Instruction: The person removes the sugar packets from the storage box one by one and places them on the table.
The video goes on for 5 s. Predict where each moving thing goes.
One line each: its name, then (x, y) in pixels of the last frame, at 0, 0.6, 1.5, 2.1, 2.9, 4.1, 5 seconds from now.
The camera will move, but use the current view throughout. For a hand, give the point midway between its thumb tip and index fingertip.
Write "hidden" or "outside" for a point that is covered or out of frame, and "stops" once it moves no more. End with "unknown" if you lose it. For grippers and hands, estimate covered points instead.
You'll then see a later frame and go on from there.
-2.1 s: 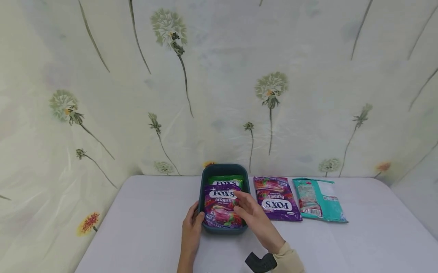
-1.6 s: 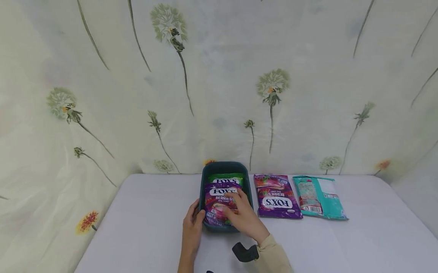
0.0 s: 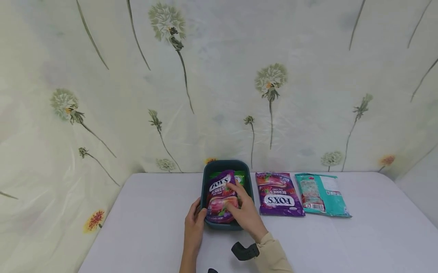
purple Fox's Berries candy packet: (222, 198) (224, 195) (236, 197) (240, 201) (250, 204) (261, 212) (275, 220)
right hand: (234, 190) (240, 187) (253, 190) (258, 193) (269, 196) (282, 204) (299, 213)

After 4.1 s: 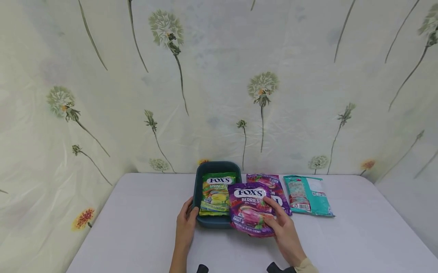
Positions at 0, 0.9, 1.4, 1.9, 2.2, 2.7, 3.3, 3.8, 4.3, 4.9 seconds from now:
purple Fox's Berries candy packet: (251, 209) (265, 217) (270, 224) (275, 232) (276, 233) stops
green Fox's Spring Tea candy packet: (218, 194) (218, 194) (218, 194) (218, 194) (218, 194) (218, 194) (218, 194) (218, 194) (218, 194) (209, 192)
right hand: (271, 202) (286, 210) (290, 218) (294, 224) (293, 225) (293, 225) (290, 201) (252, 191) (232, 190) (229, 189)

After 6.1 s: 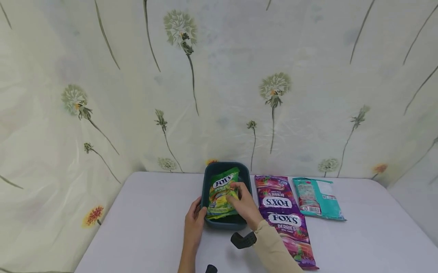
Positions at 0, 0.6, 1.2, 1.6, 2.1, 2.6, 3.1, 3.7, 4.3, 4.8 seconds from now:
green Fox's Spring Tea candy packet: (223, 194) (223, 193) (225, 190) (227, 191) (233, 193) (237, 193) (245, 195) (251, 198) (259, 202) (268, 207)
right hand: (236, 188) (235, 186) (238, 185) (240, 185) (247, 188) (253, 189) (261, 191) (268, 193) (278, 196) (287, 199)

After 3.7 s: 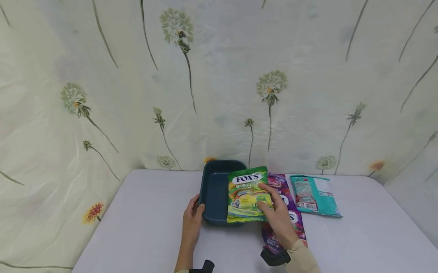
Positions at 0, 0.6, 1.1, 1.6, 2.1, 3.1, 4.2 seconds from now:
green Fox's Spring Tea candy packet: (248, 195) (256, 199) (265, 204) (279, 208) (289, 213) (317, 226) (328, 231)
right hand: (265, 190) (274, 193) (283, 196) (302, 199) (311, 203) (338, 218) (350, 225)

